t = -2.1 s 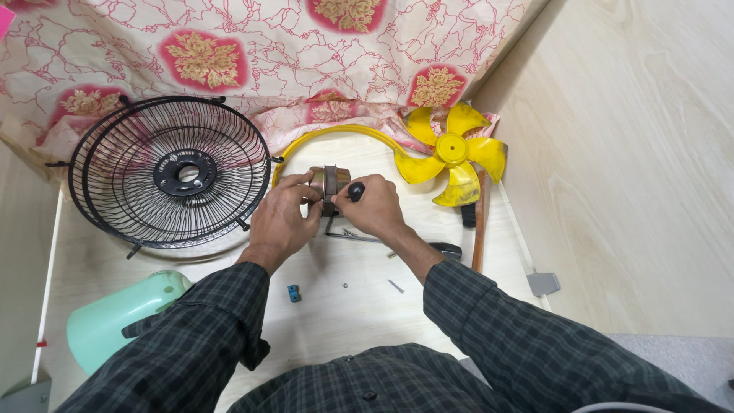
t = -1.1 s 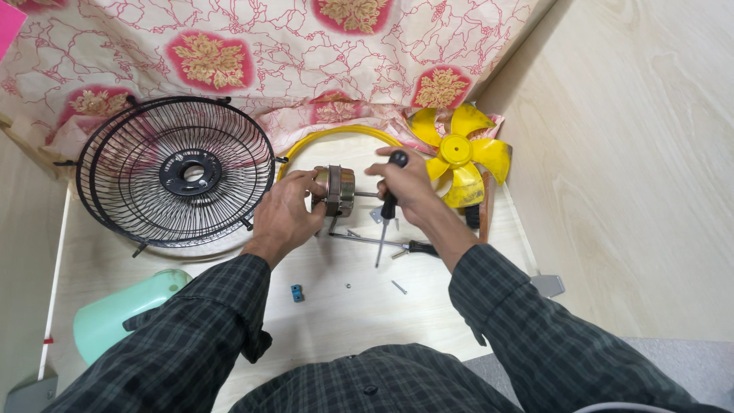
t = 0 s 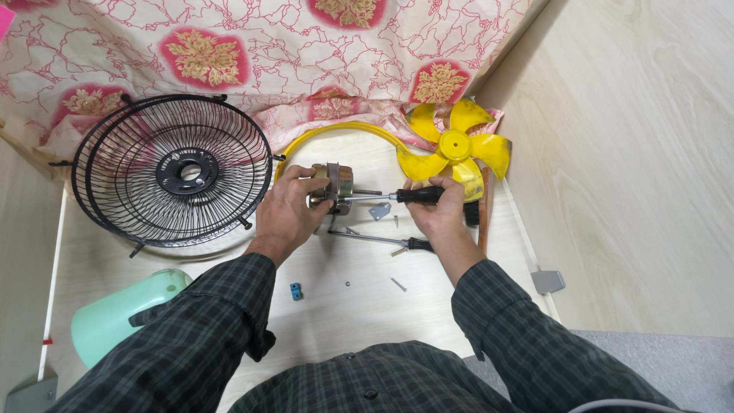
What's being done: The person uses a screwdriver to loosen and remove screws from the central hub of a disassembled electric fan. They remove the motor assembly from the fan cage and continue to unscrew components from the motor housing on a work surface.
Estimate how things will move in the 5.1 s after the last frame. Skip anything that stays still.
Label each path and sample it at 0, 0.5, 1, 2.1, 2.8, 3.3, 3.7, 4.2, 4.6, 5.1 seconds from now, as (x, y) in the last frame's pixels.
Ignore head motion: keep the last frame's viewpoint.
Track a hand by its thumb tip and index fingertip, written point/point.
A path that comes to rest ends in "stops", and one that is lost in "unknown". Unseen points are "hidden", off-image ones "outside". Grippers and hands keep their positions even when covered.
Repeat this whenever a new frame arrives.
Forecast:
black-handled screwdriver: (399, 196) (401, 201) (399, 199) (398, 197) (397, 203) (398, 202) (397, 196) (420, 187) (398, 215) (380, 226)
left hand: (329, 206)/(325, 183) (330, 206)/(325, 183) (328, 206)/(325, 183) (328, 205)/(325, 181) (327, 205)/(325, 183) (326, 206)/(324, 183) (327, 205)/(324, 181) (327, 206)/(325, 182) (328, 206)/(320, 195) (323, 208)/(322, 205)
right hand: (433, 180)/(429, 177) (437, 180)/(429, 186) (438, 188)/(445, 189) (434, 189)/(445, 186) (438, 191)/(441, 194) (443, 191)/(443, 192) (444, 186)/(442, 190) (464, 162)/(463, 161) (350, 180)/(360, 177) (335, 199)/(348, 190)

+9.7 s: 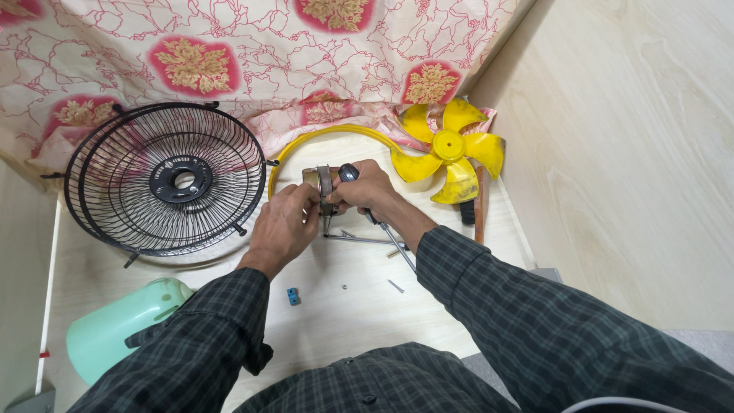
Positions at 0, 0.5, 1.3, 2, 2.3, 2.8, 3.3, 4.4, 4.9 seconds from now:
black-handled screwdriver: (374, 219) (374, 218) (395, 185) (398, 192) (396, 193) (397, 194) (398, 192) (393, 189) (399, 204)
left hand: (315, 209)/(314, 201) (314, 211)/(313, 201) (315, 204)/(313, 197) (313, 206)/(313, 197) (313, 205)/(313, 199) (316, 205)/(314, 197) (315, 206)/(314, 197) (315, 213)/(317, 185) (314, 213)/(317, 186)
right hand: (329, 200)/(338, 188) (330, 200)/(338, 188) (439, 165)/(430, 167) (438, 174)/(430, 175) (435, 173)/(427, 176) (446, 173)/(434, 177) (447, 173)/(436, 177) (421, 165)/(418, 173) (432, 182)/(427, 185)

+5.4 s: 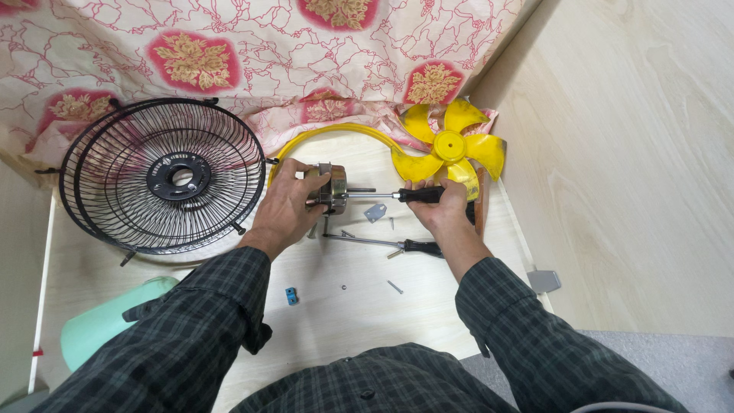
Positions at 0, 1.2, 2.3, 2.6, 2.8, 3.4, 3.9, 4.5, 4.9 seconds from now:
black-handled screwdriver: (401, 195) (393, 196) (393, 197) (393, 196) (394, 194) (393, 199) (403, 190) (400, 214) (375, 229)
left hand: (321, 212)/(326, 177) (321, 215)/(324, 180) (322, 209)/(313, 193) stops
right hand: (444, 182)/(432, 182) (426, 179)/(424, 180) (426, 179)/(425, 181) (426, 178)/(426, 182) (421, 178)/(425, 186) (434, 181)/(430, 186) (443, 171)/(439, 172) (348, 185)/(353, 189) (331, 200)/(339, 204)

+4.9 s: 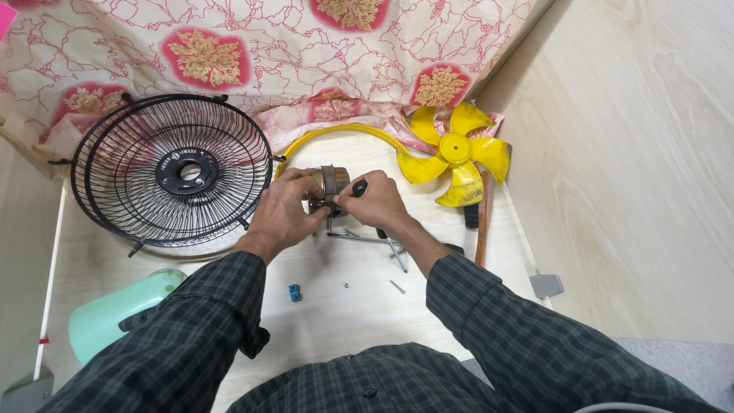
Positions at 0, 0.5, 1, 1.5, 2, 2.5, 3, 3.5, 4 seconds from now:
black-handled screwdriver: (380, 231) (379, 231) (378, 229) (378, 229) (378, 230) (378, 230) (381, 228) (403, 182) (399, 191)
right hand: (336, 200)/(344, 204) (337, 199)/(344, 203) (336, 197)/(344, 202) (337, 198)/(343, 202) (336, 196)/(342, 203) (337, 197)/(343, 203) (337, 197)/(342, 200) (439, 161)/(438, 159) (435, 176)/(432, 176)

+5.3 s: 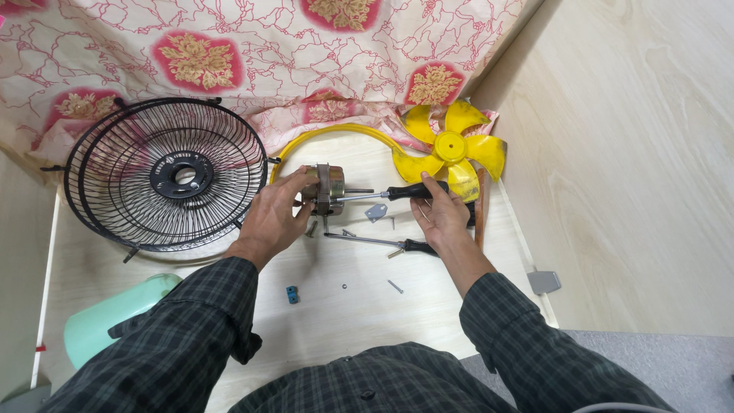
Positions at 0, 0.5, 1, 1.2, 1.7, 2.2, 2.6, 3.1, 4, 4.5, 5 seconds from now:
black-handled screwdriver: (392, 194) (390, 195) (390, 195) (391, 194) (391, 197) (390, 201) (389, 194) (396, 185) (351, 193) stops
left hand: (308, 209)/(314, 182) (308, 210)/(317, 186) (307, 210)/(317, 186) (308, 210)/(317, 185) (308, 211)/(318, 186) (308, 211)/(316, 185) (308, 210)/(317, 184) (308, 210)/(316, 182) (310, 210)/(317, 183) (310, 208)/(311, 197) (309, 205)/(306, 203)
right hand: (424, 180)/(432, 184) (431, 183)/(436, 182) (438, 183)/(438, 178) (437, 176)/(440, 173) (434, 179)/(438, 179) (440, 184)/(436, 187) (433, 177)/(429, 179) (435, 168)/(435, 167) (326, 196)/(338, 203) stops

